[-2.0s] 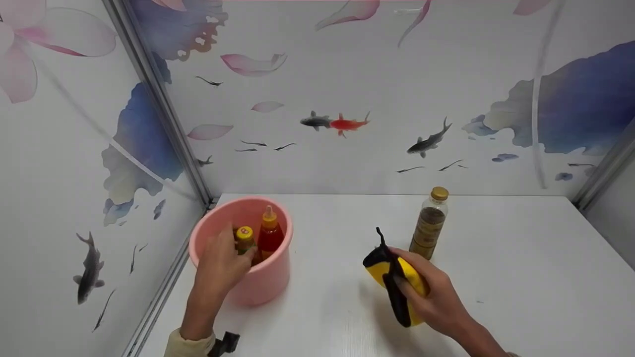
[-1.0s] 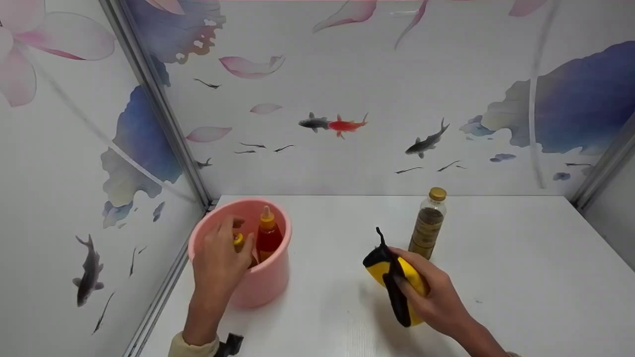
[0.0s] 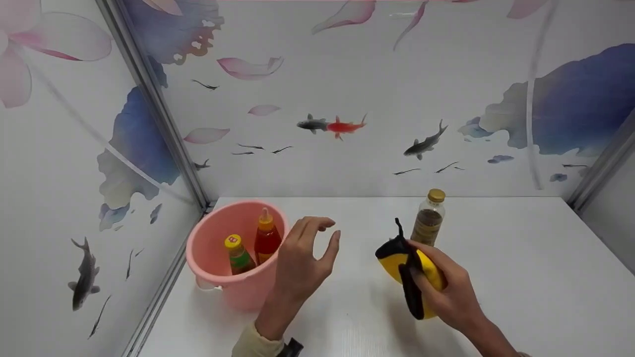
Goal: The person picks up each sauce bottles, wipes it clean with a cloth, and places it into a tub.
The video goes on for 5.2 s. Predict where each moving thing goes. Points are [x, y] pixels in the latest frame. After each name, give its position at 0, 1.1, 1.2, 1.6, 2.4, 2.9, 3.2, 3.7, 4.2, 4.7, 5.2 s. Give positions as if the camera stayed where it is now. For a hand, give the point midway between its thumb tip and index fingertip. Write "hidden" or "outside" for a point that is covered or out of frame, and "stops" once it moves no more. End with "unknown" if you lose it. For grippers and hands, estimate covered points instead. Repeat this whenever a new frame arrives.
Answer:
clear oil bottle with gold cap: [427, 228] [427, 228] [427, 228] [426, 227] [424, 229] [412, 233] [405, 232] [396, 240] [394, 247] [397, 253] [375, 229]
yellow and black cloth: [413, 274] [475, 271] [477, 270] [482, 271] [479, 272] [473, 270] [461, 263] [439, 252] [424, 242] [424, 245] [405, 256]
left hand: [342, 230] [420, 227] [422, 225] [429, 223] [429, 229] [417, 232] [412, 231] [401, 238] [398, 241] [399, 244] [374, 223]
right hand: [415, 256] [483, 252] [486, 252] [491, 252] [487, 253] [481, 251] [468, 246] [443, 236] [431, 224] [425, 227] [401, 236]

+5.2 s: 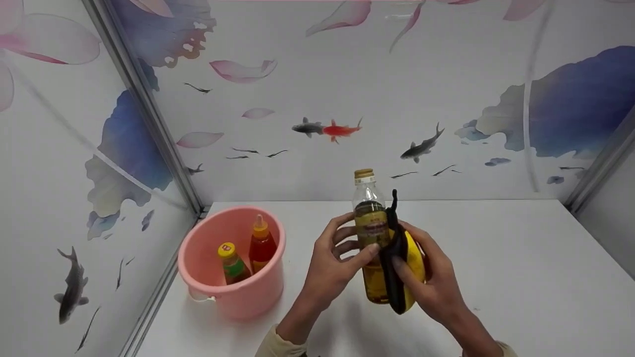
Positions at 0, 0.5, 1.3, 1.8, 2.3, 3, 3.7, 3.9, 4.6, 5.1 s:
clear oil bottle with gold cap: [372, 237] [371, 236] [388, 251] [384, 240] [376, 236] [376, 237] [386, 243] [386, 245] [383, 243] [375, 235]
yellow and black cloth: [404, 263] [400, 265] [414, 255] [408, 254] [401, 261] [398, 262] [408, 254] [410, 254] [408, 255] [400, 261]
left hand: [372, 229] [370, 228] [385, 241] [379, 234] [373, 230] [376, 232] [385, 238] [389, 242] [386, 239] [377, 233]
right hand: [399, 242] [396, 244] [413, 233] [406, 236] [399, 240] [397, 241] [407, 236] [407, 235] [405, 236] [399, 240]

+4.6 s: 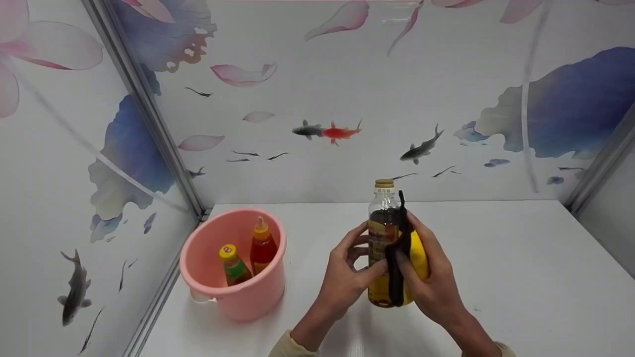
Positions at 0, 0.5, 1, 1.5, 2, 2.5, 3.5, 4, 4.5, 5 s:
clear oil bottle with gold cap: [383, 244] [374, 236] [369, 231] [374, 234] [383, 240] [384, 244] [370, 230] [362, 223] [370, 229] [376, 237]
yellow and black cloth: [408, 256] [399, 261] [393, 266] [399, 262] [407, 259] [407, 258] [399, 265] [391, 270] [397, 266] [401, 262]
left hand: [385, 240] [377, 234] [370, 230] [376, 233] [385, 240] [389, 244] [373, 231] [365, 225] [371, 231] [378, 238]
right hand: [405, 237] [398, 241] [391, 244] [397, 242] [404, 238] [405, 236] [394, 243] [387, 247] [394, 243] [399, 240]

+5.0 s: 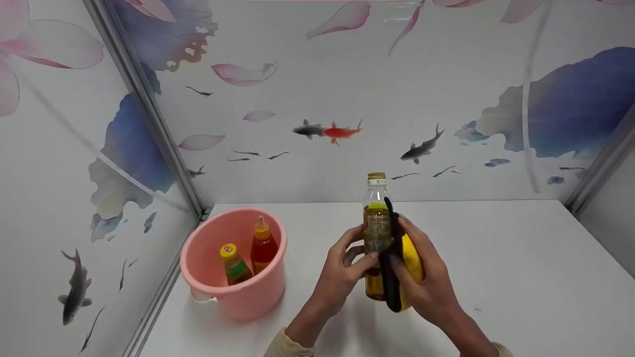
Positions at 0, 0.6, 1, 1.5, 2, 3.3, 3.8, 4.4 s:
clear oil bottle with gold cap: [377, 237] [380, 239] [378, 234] [366, 224] [370, 228] [380, 242] [372, 232] [370, 231]
left hand: [379, 238] [385, 240] [378, 234] [367, 227] [371, 232] [382, 238] [373, 231] [371, 229]

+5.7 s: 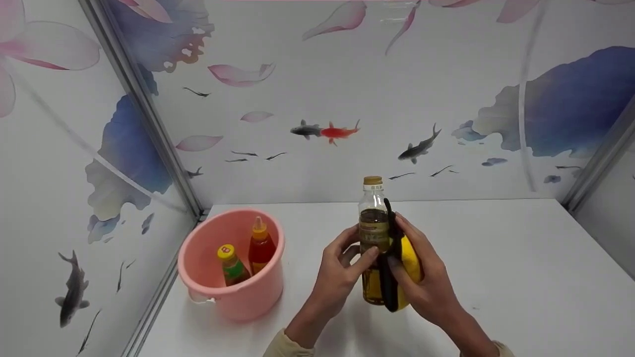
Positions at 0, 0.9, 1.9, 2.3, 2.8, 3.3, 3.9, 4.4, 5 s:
clear oil bottle with gold cap: [374, 241] [369, 235] [375, 250] [373, 246] [358, 235] [362, 236] [371, 240] [376, 247] [378, 255]
yellow and black cloth: [400, 263] [395, 267] [398, 262] [397, 264] [385, 274] [388, 272] [395, 265] [401, 262] [404, 260]
left hand: [377, 236] [368, 232] [382, 241] [374, 234] [355, 226] [359, 227] [370, 231] [376, 235] [380, 240]
right hand: [398, 241] [392, 243] [397, 241] [395, 242] [381, 251] [385, 249] [394, 244] [398, 241] [402, 239]

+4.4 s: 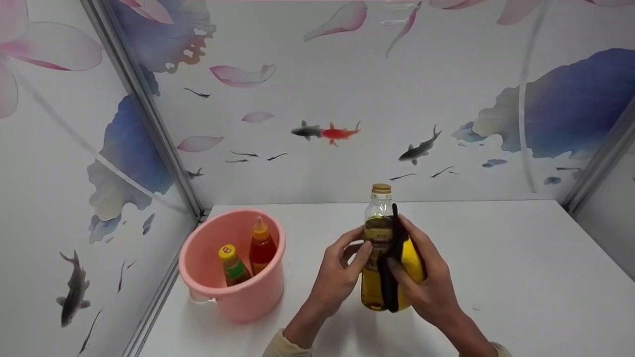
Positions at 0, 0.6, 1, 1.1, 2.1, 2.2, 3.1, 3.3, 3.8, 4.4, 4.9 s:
clear oil bottle with gold cap: [377, 248] [379, 255] [377, 251] [376, 250] [372, 246] [374, 247] [378, 256] [377, 254] [366, 245] [364, 247] [374, 250]
left hand: [377, 235] [380, 241] [374, 235] [372, 235] [369, 232] [370, 232] [380, 239] [375, 234] [361, 227] [368, 232] [378, 238]
right hand: [399, 241] [403, 239] [400, 242] [399, 242] [394, 245] [395, 244] [401, 241] [400, 242] [389, 250] [387, 251] [397, 244]

